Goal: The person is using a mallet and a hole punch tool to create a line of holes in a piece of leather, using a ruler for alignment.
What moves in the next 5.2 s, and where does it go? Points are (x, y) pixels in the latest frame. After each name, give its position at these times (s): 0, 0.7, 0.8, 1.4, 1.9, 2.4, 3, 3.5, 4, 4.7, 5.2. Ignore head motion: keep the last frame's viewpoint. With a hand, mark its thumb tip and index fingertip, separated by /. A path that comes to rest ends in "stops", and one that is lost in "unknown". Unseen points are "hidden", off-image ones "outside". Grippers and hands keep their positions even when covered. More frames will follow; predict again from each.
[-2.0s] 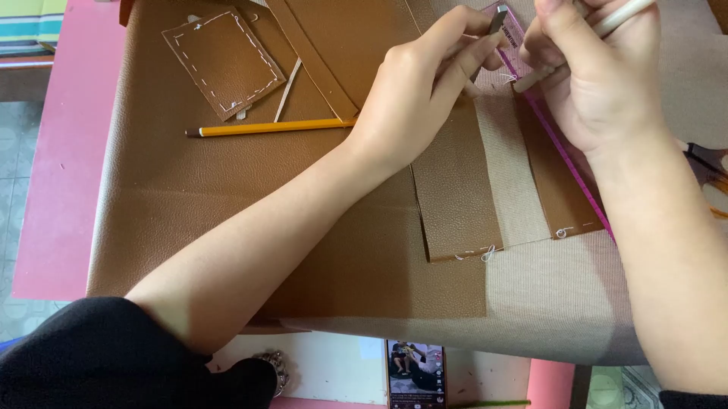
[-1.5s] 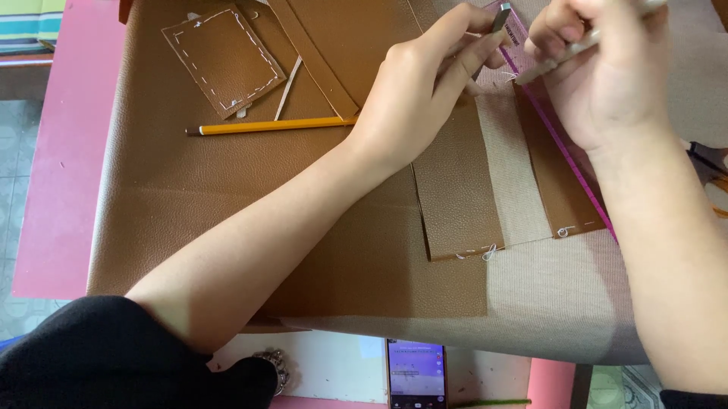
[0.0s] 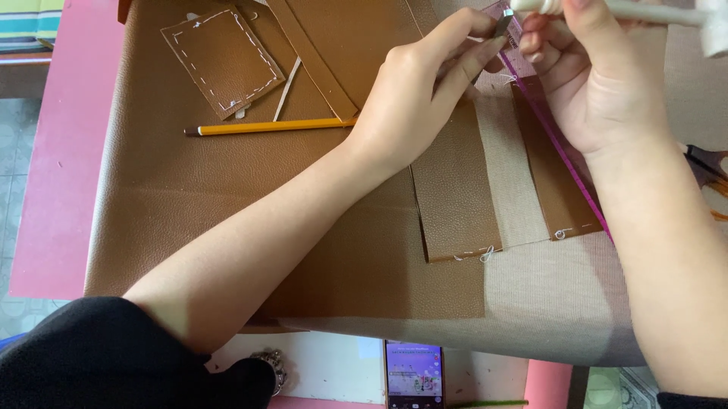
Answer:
white mallet: (626, 10) (623, 11) (623, 11) (627, 16) (625, 19) (622, 26) (627, 20) (622, 27) stops
left hand: (495, 53)/(493, 46) (491, 49)/(499, 33) (492, 45)/(500, 36) (492, 52)/(508, 35) (497, 55)/(511, 31) (495, 55)/(503, 44) (497, 51)/(504, 41) (490, 54)/(501, 36) (485, 58)/(501, 35) (504, 51)/(493, 23) (502, 58)/(484, 23)
right hand: outside (559, 3)/outside (555, 5)/outside (551, 4)/outside (545, 9)/outside (531, 18)/(549, 10) (547, 9)/outside (538, 21)/(558, 15) (529, 22)/(547, 15) (532, 29)/(554, 21) (531, 12)/(541, 3)

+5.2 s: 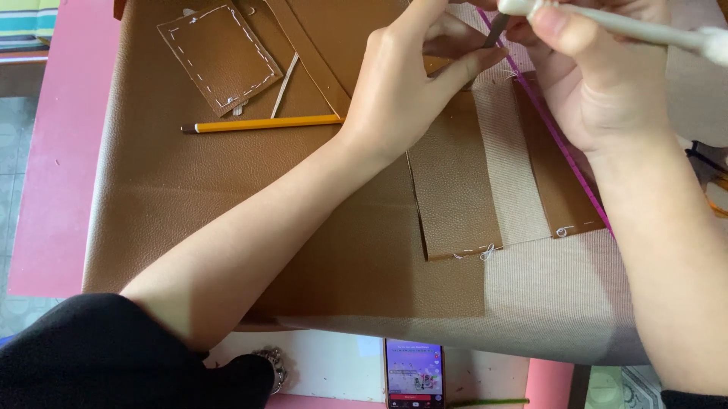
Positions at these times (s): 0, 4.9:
left hand: (503, 55)/(485, 19) (503, 58)/(495, 40)

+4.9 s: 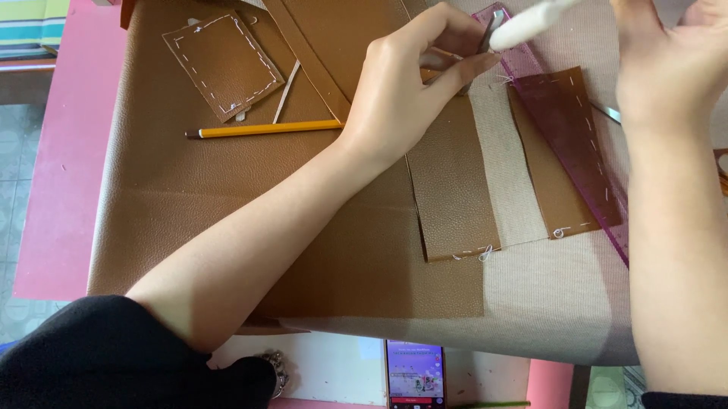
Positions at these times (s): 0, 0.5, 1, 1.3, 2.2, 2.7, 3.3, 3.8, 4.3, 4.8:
metal hole punch: (485, 42) (486, 42) (487, 47) (488, 47) (490, 47) (489, 47) (491, 46) (480, 36) (457, 25) (482, 42)
white mallet: hidden hidden outside outside hidden hidden outside (617, 1) (604, 32) outside
left hand: (493, 63)/(485, 47) (494, 61)/(482, 49) (492, 64)/(484, 51) (491, 66)/(486, 51) (492, 67)/(487, 54) (492, 68)/(487, 54) (495, 66)/(489, 53) (489, 53)/(479, 42) (467, 43)/(447, 25) (491, 58)/(481, 45)

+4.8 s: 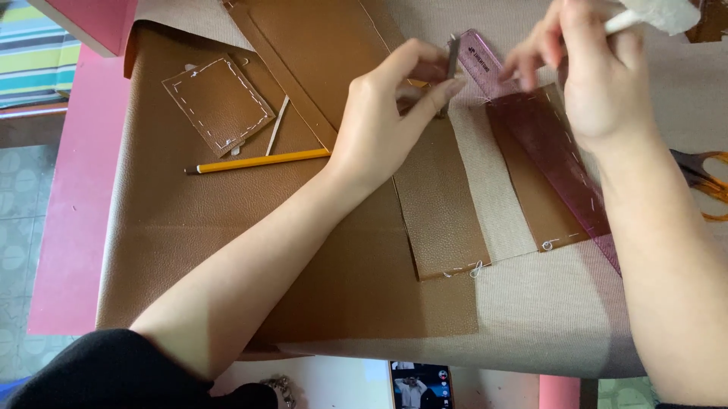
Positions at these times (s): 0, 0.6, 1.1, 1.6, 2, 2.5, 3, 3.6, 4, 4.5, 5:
white mallet: (623, 20) (537, 11) (510, 37) (522, 67) (524, 70) (523, 69) (521, 69) (518, 69) stops
left hand: (460, 84)/(450, 73) (460, 88)/(448, 88) (461, 93)/(449, 92) (459, 92)/(450, 87) (458, 93)/(453, 84) (459, 92)/(456, 77) (461, 102)/(454, 88) (453, 115)/(457, 92) (451, 119)/(456, 96) (445, 123)/(449, 102) (465, 85)/(454, 71)
right hand: outside/(558, 64) (553, 8)/(531, 55) (520, 31)/(503, 74) (517, 29)/(507, 74) (515, 31)/(511, 74) (516, 29)/(515, 73) (513, 26)/(512, 75) (514, 27)/(510, 75) (509, 31)/(507, 77) stops

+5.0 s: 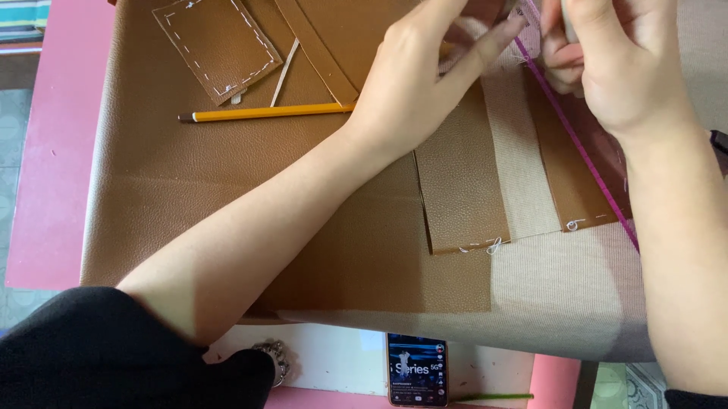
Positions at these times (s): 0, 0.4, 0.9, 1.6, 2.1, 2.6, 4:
metal hole punch: (497, 27) (485, 49) (486, 50) (486, 48) (487, 46) (486, 47) (489, 32)
left hand: (512, 33)/(500, 15) (497, 13)/(482, 13) (498, 18)/(493, 2) (499, 15)/outside (501, 14)/(485, 3) (506, 14)/(486, 2) (502, 5)/outside
right hand: outside/(556, 29) outside/(582, 37) outside/(574, 40) outside/(559, 43) outside/(564, 52) outside/(559, 48) outside/(534, 35)

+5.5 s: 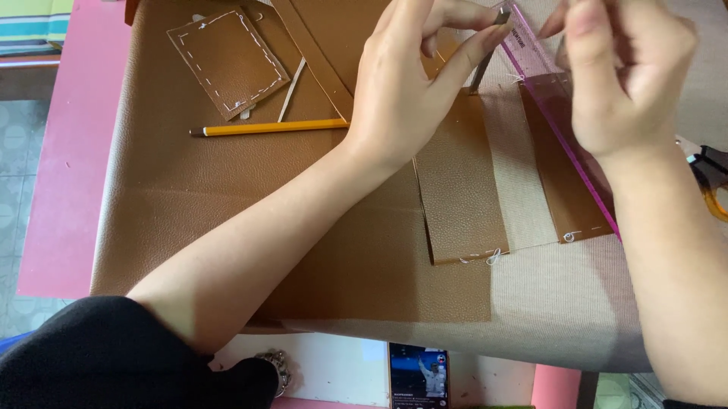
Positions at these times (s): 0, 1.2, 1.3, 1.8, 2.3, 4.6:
left hand: (498, 35)/(481, 23) (497, 36)/(482, 19) (497, 36)/(486, 20) (497, 36)/(484, 19) (496, 36)/(483, 24) (499, 39)/(487, 43)
right hand: (576, 6)/(556, 49) (557, 11)/(581, 67) (558, 10)/(576, 64) (564, 7)/(583, 61) outside/(592, 63) outside/(578, 64)

